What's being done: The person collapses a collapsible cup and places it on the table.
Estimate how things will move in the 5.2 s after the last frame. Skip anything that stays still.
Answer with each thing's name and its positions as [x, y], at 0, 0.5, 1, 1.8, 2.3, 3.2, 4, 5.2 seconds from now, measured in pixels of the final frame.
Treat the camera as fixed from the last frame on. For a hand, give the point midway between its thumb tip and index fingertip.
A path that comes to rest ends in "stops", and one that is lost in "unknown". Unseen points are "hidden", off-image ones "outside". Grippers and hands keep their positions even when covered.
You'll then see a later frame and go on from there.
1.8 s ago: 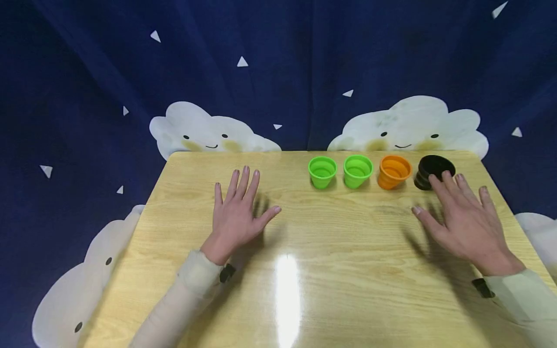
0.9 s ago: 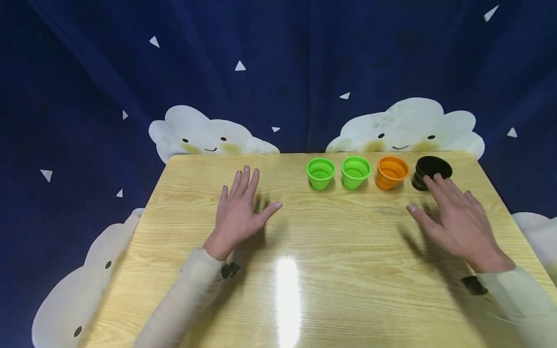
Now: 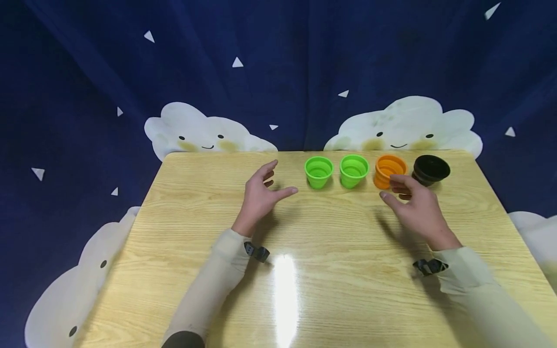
green collapsible cup: [319, 172] [319, 172] [319, 172] [318, 171] [319, 171] [320, 168] [325, 174] [328, 181]
left hand: [289, 174] [301, 173] [310, 172] [314, 171] [316, 169] [314, 168] [316, 168] [322, 178]
right hand: [388, 184] [366, 182] [348, 180] [332, 179] [329, 175] [329, 171] [339, 170] [342, 171]

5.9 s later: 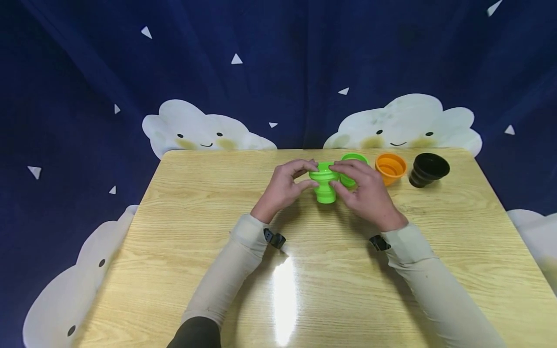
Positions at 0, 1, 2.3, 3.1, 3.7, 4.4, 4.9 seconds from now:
green collapsible cup: [325, 182] [326, 187] [335, 175] [336, 174] [333, 172] [325, 164] [327, 161]
left hand: [320, 178] [324, 177] [322, 174] [325, 177] [326, 175] [317, 164] [319, 162]
right hand: [333, 176] [338, 178] [347, 169] [348, 168] [347, 162] [338, 171] [334, 176]

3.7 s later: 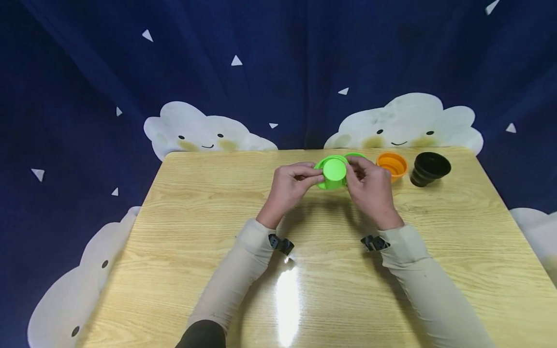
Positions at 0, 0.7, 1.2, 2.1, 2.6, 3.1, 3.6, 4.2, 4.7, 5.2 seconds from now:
green collapsible cup: [333, 172] [325, 163] [327, 161] [331, 159] [329, 161] [330, 161] stops
left hand: [326, 175] [317, 164] [319, 162] [327, 173] [324, 174] [326, 170] [320, 164] [320, 164] [323, 167] [326, 167]
right hand: [347, 162] [339, 171] [334, 176] [338, 173] [337, 174] [339, 173] [349, 163] stops

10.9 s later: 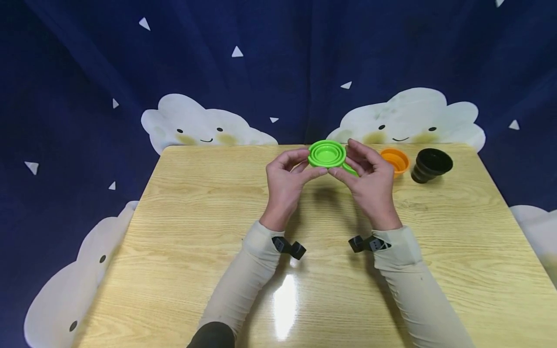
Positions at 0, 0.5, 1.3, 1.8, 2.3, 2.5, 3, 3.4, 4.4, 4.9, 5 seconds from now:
green collapsible cup: hidden hidden [320, 157] [318, 162] [316, 165] [313, 167] [312, 173] stops
left hand: [320, 160] [321, 160] [315, 161] [312, 166] [311, 171] [309, 172] [310, 176] [312, 178] [312, 175] [328, 169] [330, 168]
right hand: [341, 156] [340, 157] [331, 161] [328, 167] [323, 173] [321, 175] [319, 180] [320, 181] [327, 182] [340, 183] [344, 181]

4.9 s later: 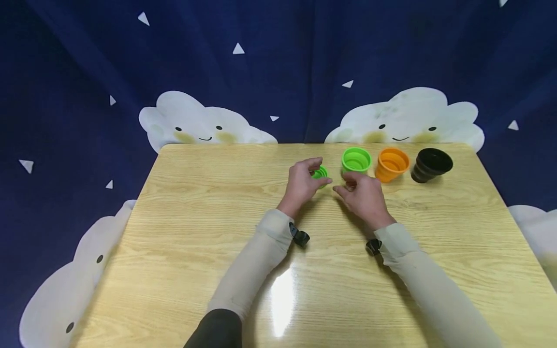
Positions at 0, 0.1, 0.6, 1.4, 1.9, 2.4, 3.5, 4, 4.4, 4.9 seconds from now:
green collapsible cup: [356, 161] [356, 161] [356, 161] [359, 161] [358, 161] [357, 161] [356, 167] [357, 169] [353, 171] [353, 172]
left hand: [329, 168] [331, 168] [339, 165] [349, 161] [353, 157] [350, 157] [353, 156] [351, 162] stops
right hand: [340, 183] [344, 181] [361, 177] [368, 169] [367, 164] [366, 162] [369, 156] [367, 153] [361, 162] [362, 161]

